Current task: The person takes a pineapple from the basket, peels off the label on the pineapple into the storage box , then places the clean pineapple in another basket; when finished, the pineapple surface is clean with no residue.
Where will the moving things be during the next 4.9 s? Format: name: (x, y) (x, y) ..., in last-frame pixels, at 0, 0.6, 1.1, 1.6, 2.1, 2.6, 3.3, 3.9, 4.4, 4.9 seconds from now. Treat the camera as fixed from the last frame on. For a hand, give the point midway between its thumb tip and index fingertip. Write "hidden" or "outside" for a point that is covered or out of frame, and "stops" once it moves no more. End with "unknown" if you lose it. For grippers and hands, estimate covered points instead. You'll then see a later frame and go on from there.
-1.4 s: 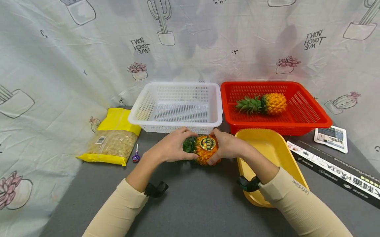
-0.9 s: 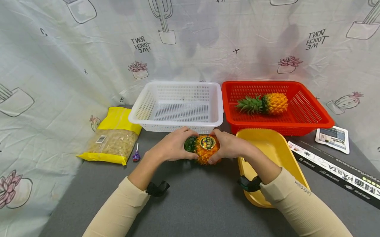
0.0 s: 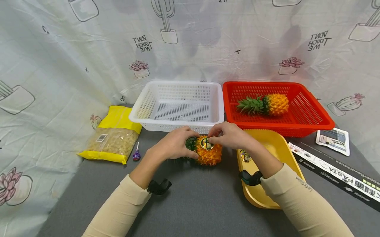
round black and yellow label: (207, 144) (207, 144) (207, 143) (209, 140) (223, 141) (244, 145) (262, 149) (266, 152) (263, 156) (262, 157)
right hand: (208, 141) (207, 140) (207, 139) (210, 135) (224, 135) (245, 139) (264, 143) (265, 148) (262, 151) (263, 151)

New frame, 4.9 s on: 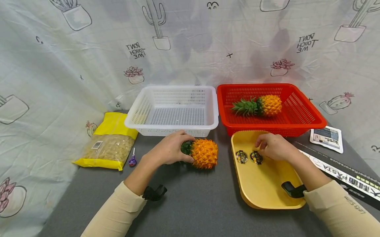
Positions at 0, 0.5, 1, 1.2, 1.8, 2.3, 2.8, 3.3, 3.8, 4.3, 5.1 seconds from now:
orange pineapple with green leaves: (199, 153) (199, 153) (198, 153) (199, 153) (198, 153) (198, 152) (197, 152) (197, 154) (200, 156) (212, 152) (235, 130)
left hand: (193, 150) (193, 151) (193, 151) (193, 151) (193, 151) (193, 151) (193, 151) (187, 135) (183, 128) stops
right hand: (258, 152) (250, 143) (234, 135) (224, 133) (203, 144) (199, 151) (200, 154) (201, 155) (206, 156) (218, 152) (242, 129)

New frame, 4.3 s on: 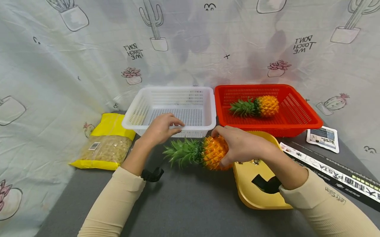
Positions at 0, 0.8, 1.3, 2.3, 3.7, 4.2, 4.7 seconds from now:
orange pineapple with green leaves: (209, 153) (232, 130) (252, 110) (265, 109) (269, 116) stops
right hand: (215, 152) (239, 130) (258, 109) (273, 107) (279, 115) stops

